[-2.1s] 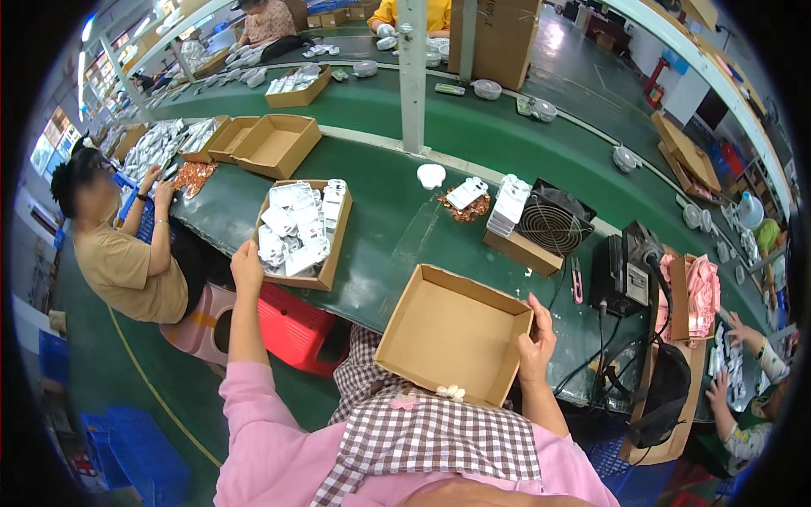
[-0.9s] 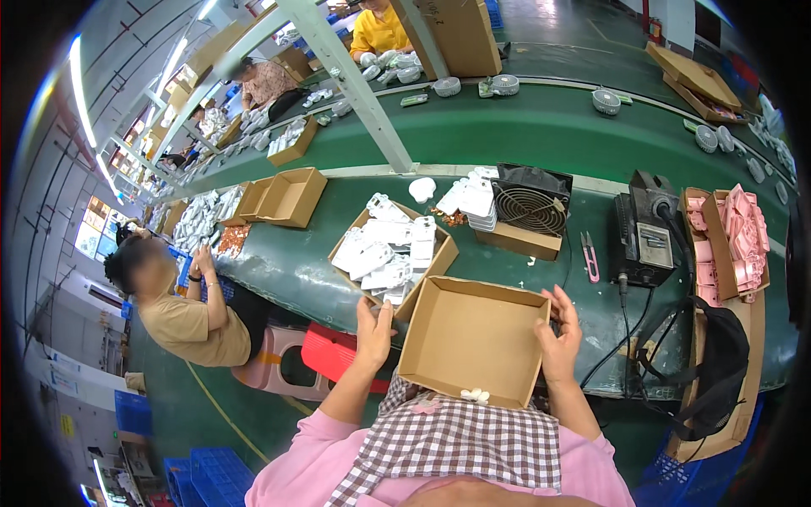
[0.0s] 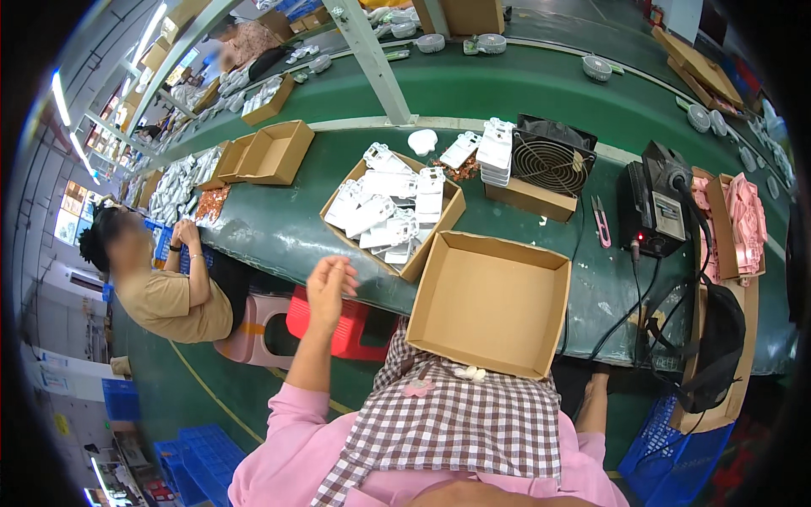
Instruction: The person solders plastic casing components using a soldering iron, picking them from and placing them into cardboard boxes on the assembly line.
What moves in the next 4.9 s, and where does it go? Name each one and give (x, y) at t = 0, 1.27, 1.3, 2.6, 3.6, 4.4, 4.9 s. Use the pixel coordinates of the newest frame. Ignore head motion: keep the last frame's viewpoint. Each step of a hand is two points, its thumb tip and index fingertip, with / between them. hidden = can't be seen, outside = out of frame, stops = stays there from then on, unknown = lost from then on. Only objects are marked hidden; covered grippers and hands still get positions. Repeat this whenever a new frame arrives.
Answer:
bunch of white plastic casings: hidden (397, 228) (397, 228) (392, 194) (427, 198) (407, 192) (436, 234)
left hand: (339, 262)/(347, 262) (384, 241)/(388, 210) (385, 242)/(392, 208) (387, 208)/(382, 171) (433, 206)/(421, 186) (386, 187)/(404, 171) (413, 230)/(455, 210)
right hand: (600, 361)/(597, 359) (598, 365)/(598, 360) (597, 367)/(597, 361) (603, 353)/(596, 347) (578, 410)/(573, 403) outside (609, 482)/(632, 479)

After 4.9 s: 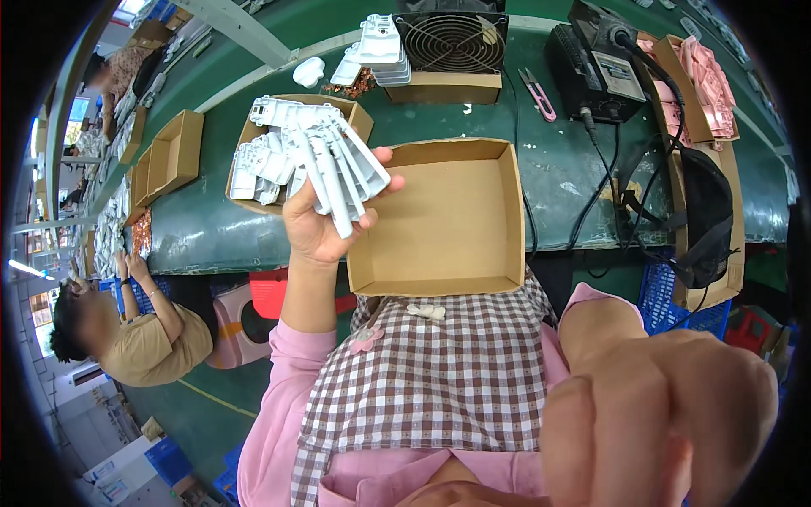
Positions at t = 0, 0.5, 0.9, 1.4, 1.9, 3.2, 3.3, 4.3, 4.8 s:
bunch of white plastic casings: (336, 165) (354, 166) (354, 165) (352, 168) (359, 154) (386, 133) (391, 132) stops
black soldering iron: (630, 44) (630, 44) (630, 44) (637, 53) (657, 135) (512, 165) (513, 164) (507, 163) (504, 163)
left hand: (307, 172)/(352, 129) (337, 179)/(370, 128) (344, 183)/(368, 125) (375, 199)/(362, 146) (383, 173)/(359, 133) (414, 148)/(383, 118) stops
right hand: (629, 473)/(660, 454) (589, 209)/(580, 199) (606, 138)/(609, 126) (623, 43)/(633, 50) (654, 111)/(657, 120) (517, 156)/(532, 166) (516, 154)/(531, 165) unknown

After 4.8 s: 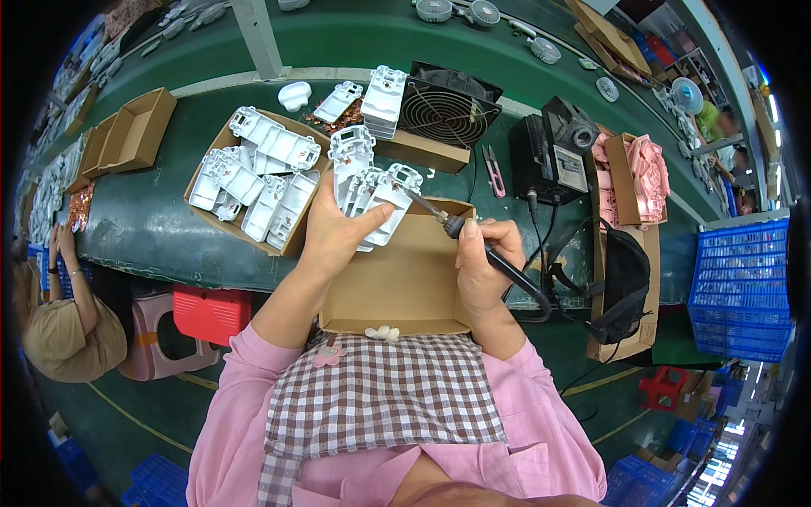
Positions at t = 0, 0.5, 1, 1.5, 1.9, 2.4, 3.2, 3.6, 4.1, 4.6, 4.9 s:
black soldering iron: (464, 233) (470, 238) (476, 242) (453, 243) (453, 241) (453, 239) (448, 238) (463, 241) (446, 242) stops
white plastic casing: (392, 202) (393, 204) (396, 204) (416, 256) stops
white plastic casing: hidden hidden hidden (376, 217) (376, 218) (377, 220) (376, 222) (383, 273) (374, 261) stops
left hand: (391, 207)/(365, 170) (391, 208)/(367, 173) (396, 208)/(370, 169) (373, 205)/(367, 174) unknown

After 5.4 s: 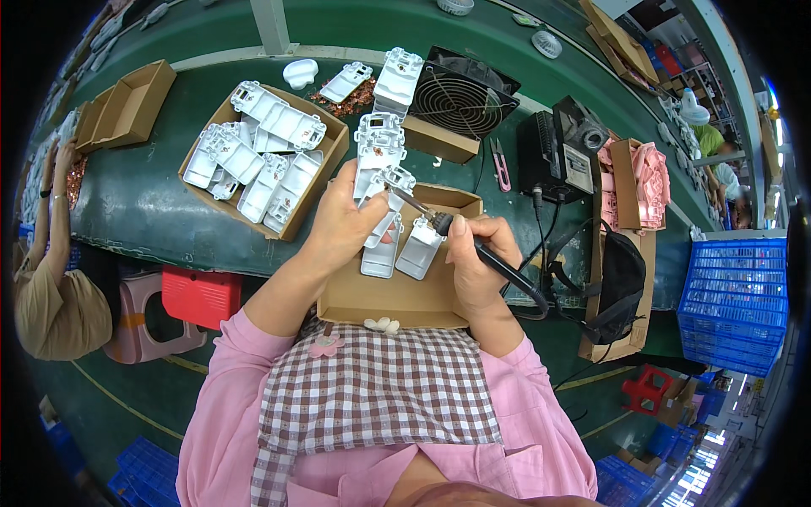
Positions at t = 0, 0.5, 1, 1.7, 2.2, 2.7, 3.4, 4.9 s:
bunch of white plastic casings: (381, 171) (384, 157) (388, 172) (387, 172) (391, 178) (393, 177) (387, 169) (382, 193)
black soldering iron: (456, 233) (476, 238) (465, 235) (460, 235) (462, 234) (462, 233) (481, 239) (460, 234)
white plastic casing: (387, 207) (390, 219) (399, 272) stops
white plastic casing: hidden hidden (386, 194) (385, 194) (386, 197) (388, 198) (385, 232) (374, 255)
left hand: (386, 194)/(388, 172) (394, 194)/(394, 177) (387, 189)/(385, 183) (385, 188)/(385, 184) (390, 195)/(388, 192) (391, 197)/(388, 195) (391, 185)/(396, 179) (383, 186)/(391, 183)
right hand: (451, 223)/(461, 232) (484, 231)/(486, 239) (464, 226)/(471, 235) (458, 223)/(465, 235) (462, 222)/(469, 234) (460, 221)/(468, 235) (487, 230)/(491, 234) (454, 224)/(464, 235)

